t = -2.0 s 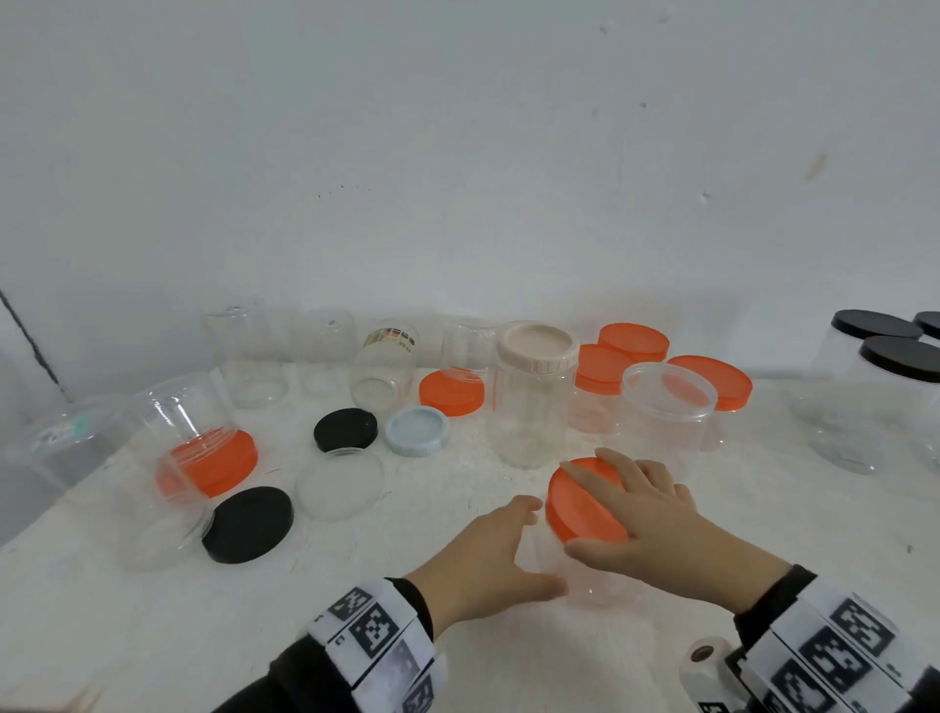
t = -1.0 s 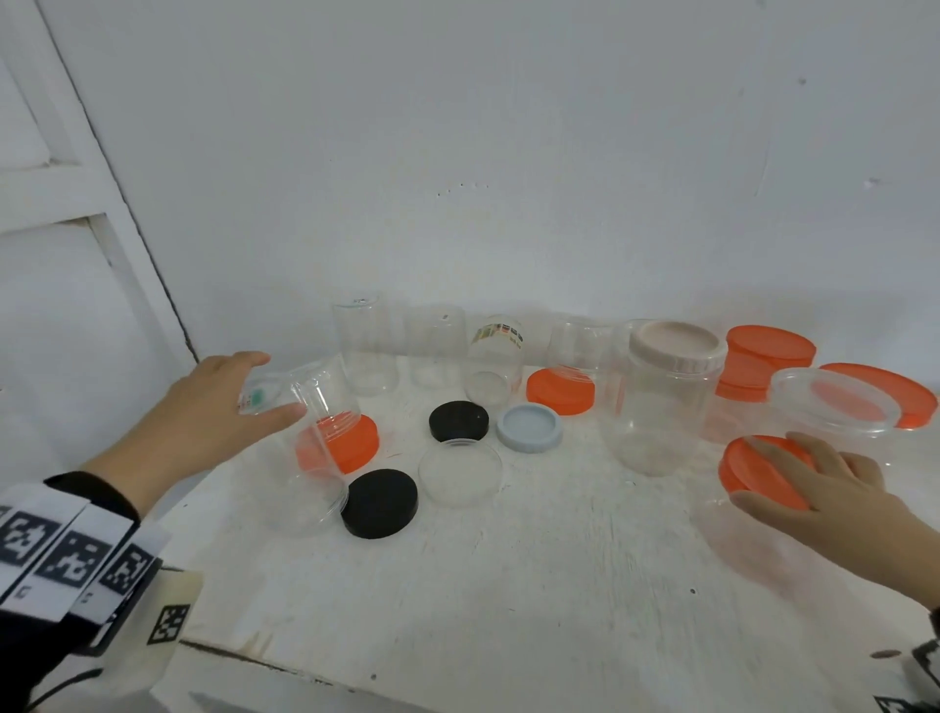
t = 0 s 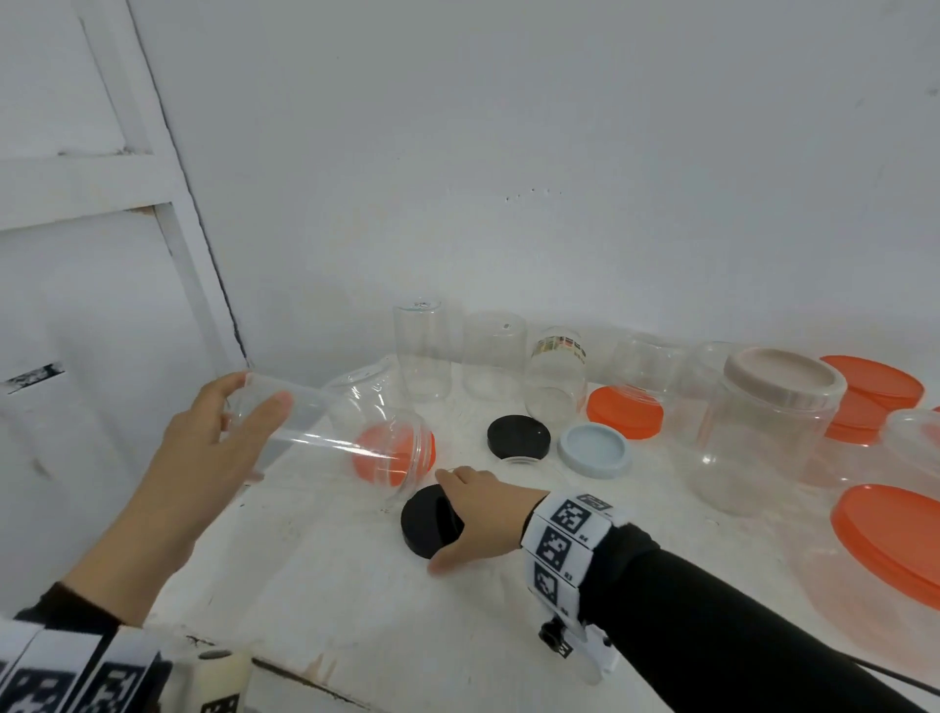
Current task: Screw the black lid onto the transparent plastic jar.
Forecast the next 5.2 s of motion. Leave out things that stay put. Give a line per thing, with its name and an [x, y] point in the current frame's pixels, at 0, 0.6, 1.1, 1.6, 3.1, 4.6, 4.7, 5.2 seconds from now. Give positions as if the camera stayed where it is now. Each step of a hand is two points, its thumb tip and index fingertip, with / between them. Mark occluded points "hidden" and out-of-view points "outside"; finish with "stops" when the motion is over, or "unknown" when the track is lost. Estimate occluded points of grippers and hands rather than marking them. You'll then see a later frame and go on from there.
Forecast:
tall clear plastic jar: [331, 438] [351, 425] [522, 434] [629, 455] [652, 539] [658, 545] stops
black lid: [432, 520] [476, 512] [690, 478] [798, 462] [658, 454] [669, 461] stops
left hand: [296, 390]/[259, 371] [318, 419]/[275, 406] [496, 460]/[473, 458] [632, 504]/[603, 506] [700, 534]/[642, 433] [704, 535]/[649, 434] [702, 532]/[648, 432] [710, 537]/[653, 435]
right hand: [429, 566]/[438, 480] [476, 560]/[466, 456] [670, 508]/[671, 432] [782, 488]/[780, 396] [676, 500]/[601, 406] [643, 511]/[621, 436] [625, 502]/[637, 440] [648, 514]/[616, 438]

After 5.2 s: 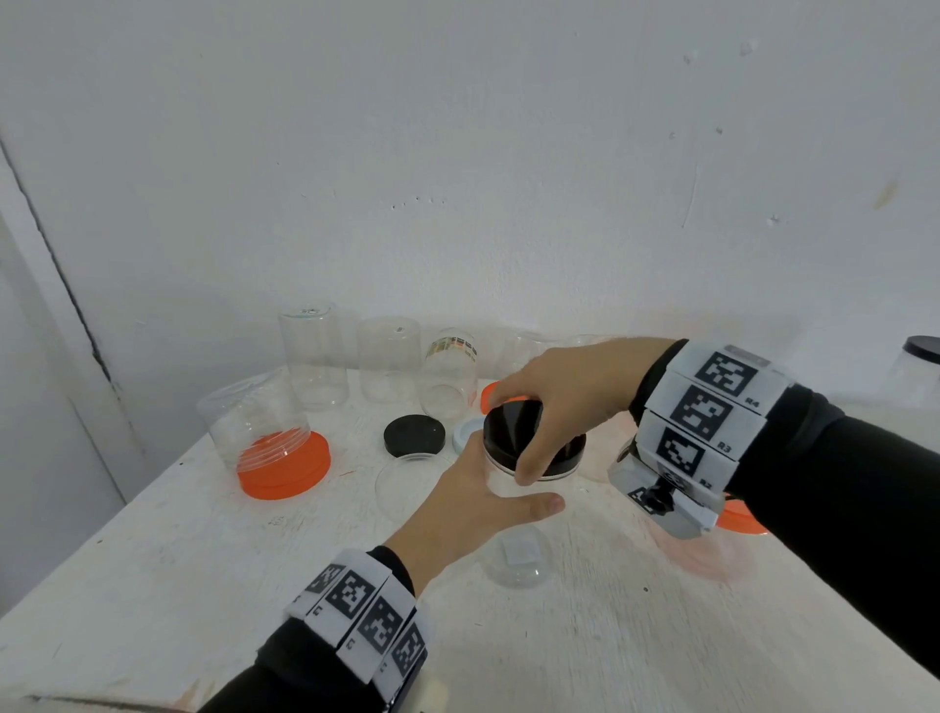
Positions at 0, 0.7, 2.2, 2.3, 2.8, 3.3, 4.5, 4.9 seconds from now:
right hand: [509, 483]/[488, 422] [490, 477]/[502, 424] [495, 476]/[482, 414] [494, 475]/[486, 411] [489, 474]/[494, 413] [499, 478]/[485, 417] [498, 481]/[483, 413] [491, 473]/[485, 415]

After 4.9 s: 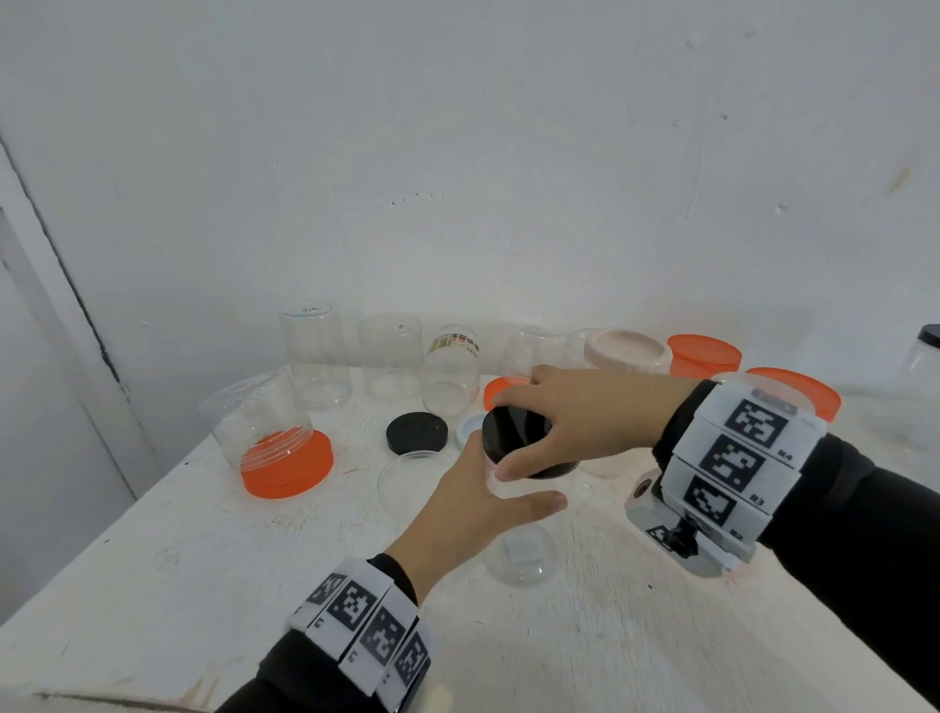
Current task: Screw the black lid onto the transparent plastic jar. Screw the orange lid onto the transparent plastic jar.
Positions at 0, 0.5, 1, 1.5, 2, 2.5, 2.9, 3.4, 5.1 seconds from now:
right hand: [489, 471]/[485, 412] [502, 471]/[479, 404] [498, 464]/[465, 416] [505, 471]/[461, 416] [502, 460]/[470, 409] [494, 454]/[481, 406] [497, 454]/[493, 392] [503, 461]/[494, 394] unknown

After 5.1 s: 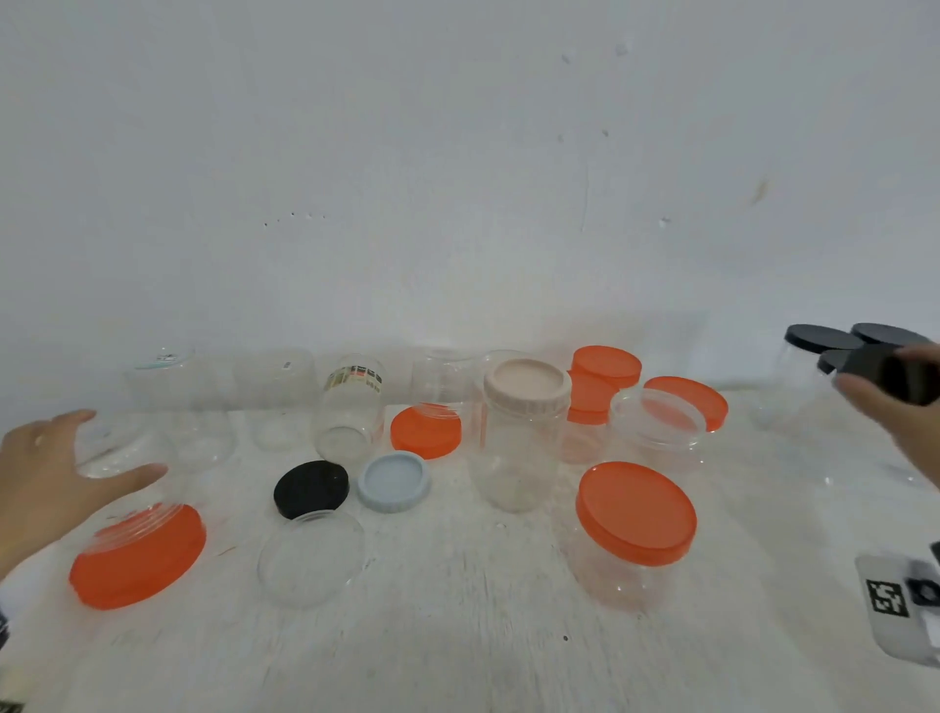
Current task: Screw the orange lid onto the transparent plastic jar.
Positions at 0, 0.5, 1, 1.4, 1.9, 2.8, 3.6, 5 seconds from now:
short clear plastic jar: [125, 478] [156, 452] [154, 485] [107, 508] [15, 523] [185, 545] [219, 583] [233, 592]
orange lid: [138, 556] [138, 556] [138, 556] [138, 556] [114, 560] [284, 482] [200, 528] [183, 548]

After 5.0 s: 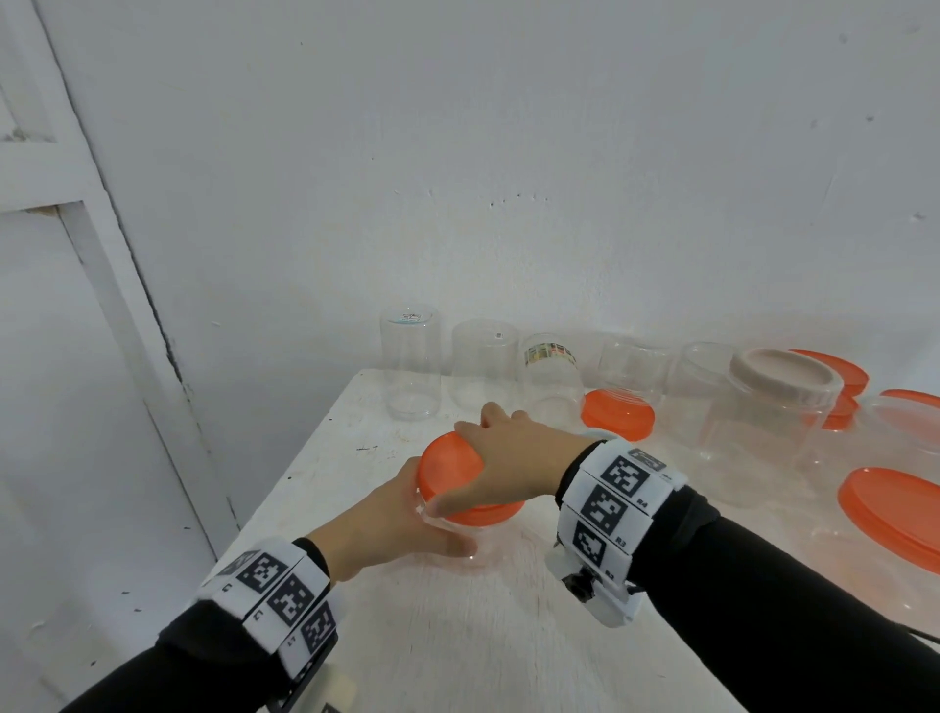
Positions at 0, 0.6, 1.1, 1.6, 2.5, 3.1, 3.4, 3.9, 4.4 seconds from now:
right hand: [426, 514]/[449, 430] [429, 496]/[440, 425] [432, 490]/[437, 431] [430, 499]/[441, 430] [439, 509]/[446, 438] [456, 511]/[452, 425] [448, 506]/[468, 430] [443, 510]/[466, 433] [440, 516]/[450, 436]

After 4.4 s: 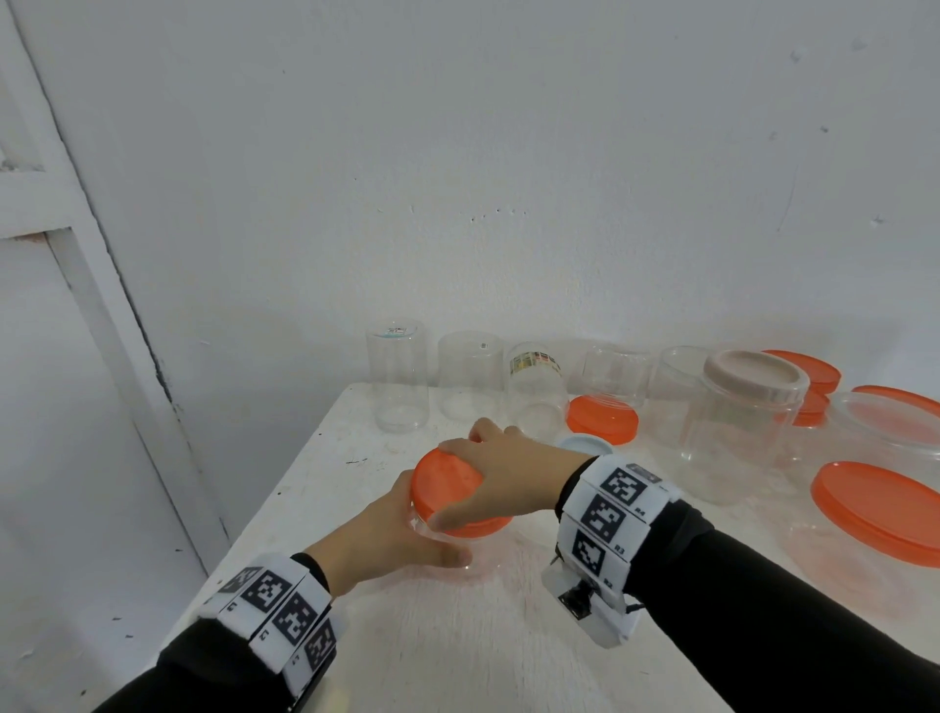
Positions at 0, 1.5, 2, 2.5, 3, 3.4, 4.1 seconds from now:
short clear plastic jar: [460, 540] [454, 538] [455, 538] [459, 540] [479, 521] [477, 484] [437, 422]
orange lid: [460, 491] [456, 490] [457, 490] [460, 491] [480, 472] [475, 435] [433, 386]
left hand: [474, 556]/[442, 466] [473, 558]/[441, 469] [474, 557]/[442, 468] [477, 562]/[444, 467] [479, 566]/[449, 469] [462, 544]/[429, 439] [435, 476]/[388, 418]
right hand: [425, 524]/[435, 446] [414, 526]/[415, 449] [411, 525]/[417, 450] [431, 529]/[426, 447] [474, 435]/[478, 392] [580, 343]/[607, 333] [584, 361]/[620, 354]

